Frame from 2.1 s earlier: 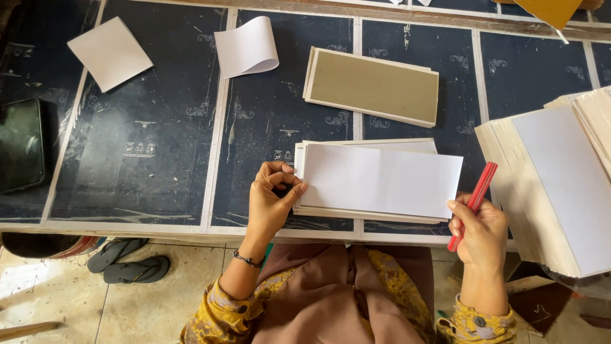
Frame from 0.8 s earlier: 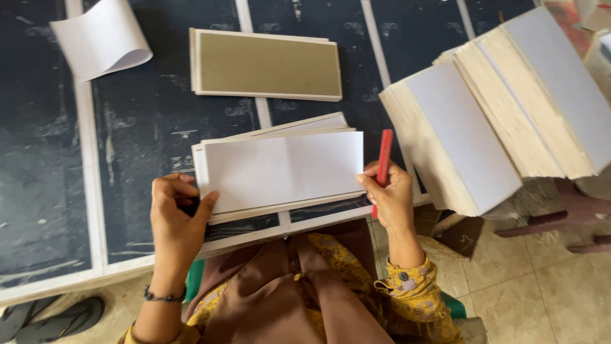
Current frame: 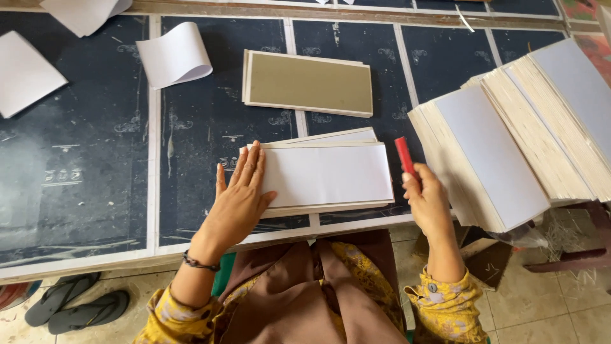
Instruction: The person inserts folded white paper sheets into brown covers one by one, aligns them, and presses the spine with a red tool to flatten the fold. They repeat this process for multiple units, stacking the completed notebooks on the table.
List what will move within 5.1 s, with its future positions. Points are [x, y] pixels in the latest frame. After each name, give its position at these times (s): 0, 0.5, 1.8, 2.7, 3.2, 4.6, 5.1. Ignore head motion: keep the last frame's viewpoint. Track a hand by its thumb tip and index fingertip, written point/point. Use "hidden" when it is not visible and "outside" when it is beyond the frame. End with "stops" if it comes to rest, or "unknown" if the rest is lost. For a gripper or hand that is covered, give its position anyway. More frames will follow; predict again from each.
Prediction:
red stick tool: [408, 168] [366, 172] [327, 177] [406, 174] [413, 183] [348, 170] [356, 156]
white paper sheet: [175, 55] [175, 55] [175, 55] [175, 55] [175, 55] [278, 154] [376, 208]
brown cover with white border: [309, 84] [309, 84] [309, 84] [310, 93] [330, 173] [317, 203] [317, 203]
left hand: [277, 194]/[263, 154] [267, 202]/[260, 157] [269, 202]/[259, 155] [266, 123]/[266, 105] [285, 214]/[284, 198] [273, 160]/[269, 153] [346, 201]/[344, 181]
right hand: [405, 176]/[403, 173] [362, 183]/[363, 159] [327, 192]/[325, 158] [409, 164]/[409, 153] [401, 172]/[394, 164] [323, 174]/[323, 172] [329, 186]/[342, 174]

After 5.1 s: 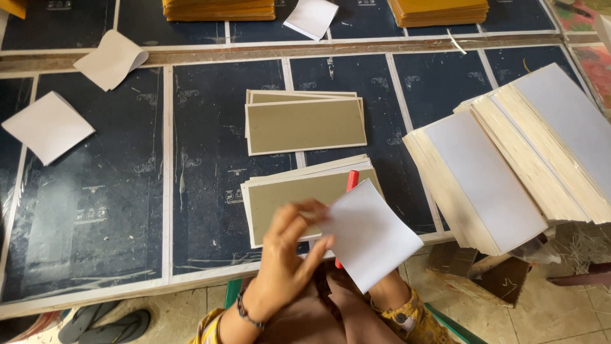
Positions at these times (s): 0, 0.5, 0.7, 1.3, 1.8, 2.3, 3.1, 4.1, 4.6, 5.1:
red stick tool: [351, 183] [408, 202] [408, 204] [406, 205] [401, 206] [391, 200] [279, 218] [258, 219] [291, 201] [313, 199]
white paper sheet: [370, 234] [318, 196] [322, 199] [318, 204] [310, 208] [315, 205] stops
left hand: [331, 238]/[330, 218] [246, 217]/[239, 221] [253, 223]/[251, 227] [254, 228]/[250, 229] [252, 231]/[247, 230] [290, 225]/[290, 213] [269, 226]/[259, 188] [262, 232]/[256, 193] stops
right hand: [326, 214]/[339, 201] [388, 202]/[392, 198] [391, 205]/[394, 205] [387, 208]/[392, 206] [380, 211]/[385, 213] [381, 212]/[379, 202] [289, 236]/[278, 214] [269, 243]/[263, 218] [299, 224]/[293, 197] [319, 218]/[320, 196]

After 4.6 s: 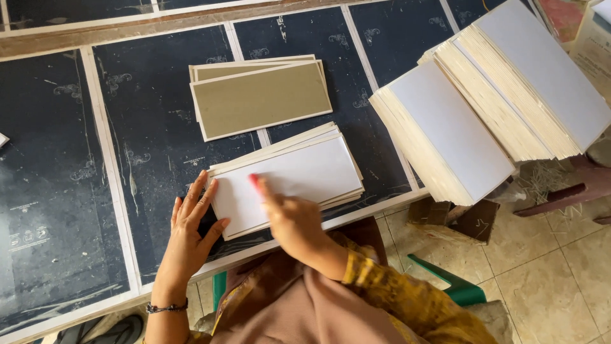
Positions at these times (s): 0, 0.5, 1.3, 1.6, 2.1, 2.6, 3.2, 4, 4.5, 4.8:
red stick tool: [257, 183] [281, 177] [376, 173] [389, 170] [358, 168] [360, 166] [300, 187] [324, 254] [381, 182] [381, 185]
white paper sheet: [3, 140] [3, 140] [3, 140] [3, 140] [3, 140] outside [198, 186] [345, 224] [280, 187] [279, 191]
brown cover with white border: [262, 99] [262, 99] [259, 102] [272, 98] [279, 189] [277, 187] [277, 187] [277, 187] [277, 187] hidden
left hand: [230, 221]/[218, 181] [226, 219]/[215, 181] [228, 140]/[227, 121] [211, 120]/[218, 114] [216, 199]/[206, 177] outside [199, 204]/[185, 198] [300, 214]/[293, 208] [211, 208]/[209, 212] [215, 212]/[212, 218]
right hand: [270, 206]/[258, 179] [291, 196]/[287, 173] [374, 161]/[374, 146] [390, 156]/[389, 145] [349, 174]/[353, 164] [350, 172]/[354, 156] [278, 197]/[281, 185] [319, 196]/[327, 199] [360, 179]/[366, 176] [358, 182]/[364, 179]

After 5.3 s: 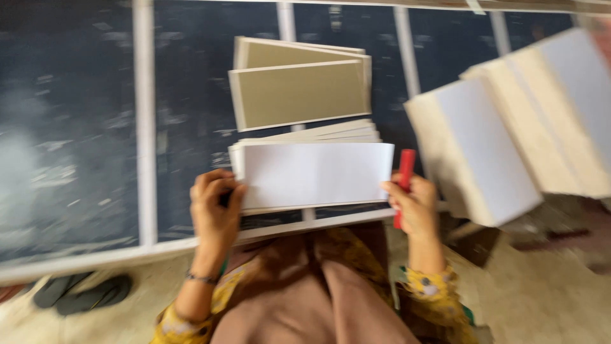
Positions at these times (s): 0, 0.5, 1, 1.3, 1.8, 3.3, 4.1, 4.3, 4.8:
red stick tool: [404, 186] [401, 187] [397, 180] [396, 177] [308, 185] [317, 126] [315, 165] [360, 147] [371, 176]
white paper sheet: [317, 175] [311, 176] [314, 174] [313, 176] [320, 176] [316, 179] [336, 160] [333, 161] [316, 172]
left hand: [242, 186]/[237, 190] [241, 187]/[239, 188] [283, 194]/[285, 177] [352, 211]/[337, 159] [269, 186]/[259, 146] [247, 193]/[226, 147] [304, 216]/[275, 145] [308, 208]/[282, 148] [279, 214]/[277, 153]
right hand: [385, 183]/[391, 182] [380, 183]/[387, 187] [379, 184]/[385, 183] [379, 184]/[381, 177] [314, 200]/[308, 175] [321, 143]/[319, 127] [325, 189]/[321, 158] [365, 160]/[360, 133] [389, 185]/[373, 165]

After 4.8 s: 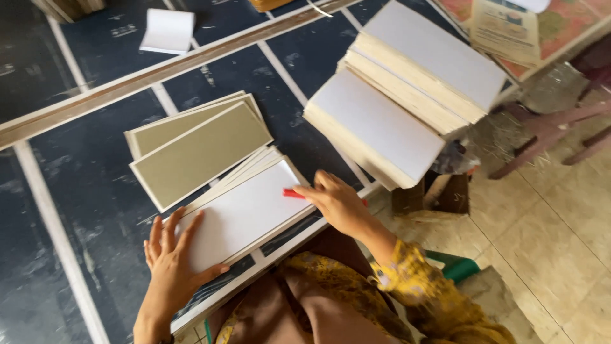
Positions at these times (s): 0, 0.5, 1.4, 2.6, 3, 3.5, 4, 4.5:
red stick tool: [294, 194] [304, 203] [308, 139] [296, 162] [321, 142] stops
white paper sheet: [241, 215] [243, 213] [240, 220] [245, 226] [242, 229] [233, 243] [230, 243] [244, 239]
stack of paper-lined covers: [240, 213] [240, 213] [238, 217] [241, 223] [239, 224] [230, 228] [227, 228] [243, 234]
left hand: [228, 268]/[201, 215] [229, 266]/[200, 214] [176, 246]/[164, 236] [185, 251]/[176, 244] [182, 258]/[169, 246] [182, 279]/[150, 237] [184, 272]/[146, 234] [188, 256]/[191, 253]
right hand: [314, 194]/[287, 185] [321, 205]/[302, 196] [284, 170]/[298, 179] [312, 175]/[302, 156] [300, 174]/[302, 153] [292, 222]/[286, 176] [283, 225]/[284, 167] [304, 227]/[298, 207]

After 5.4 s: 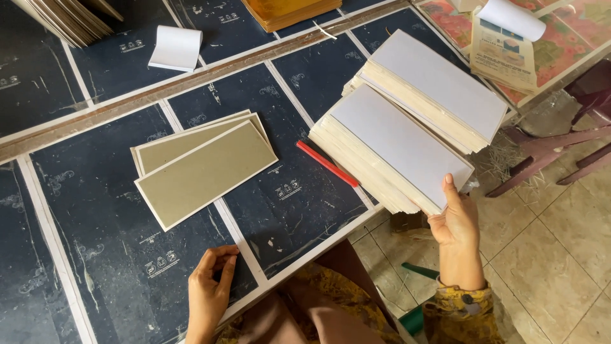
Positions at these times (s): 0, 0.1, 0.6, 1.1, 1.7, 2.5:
left hand: [232, 259]/[237, 251] [233, 258]/[238, 251] [250, 259]/[255, 235] [453, 283]/[431, 305] [220, 197]/[219, 167] [225, 196]/[225, 176]
right hand: [450, 175]/[443, 181] [454, 174]/[450, 177] [441, 174]/[435, 204] [420, 203]/[403, 219] [340, 264]/[343, 276] [323, 237]/[324, 241]

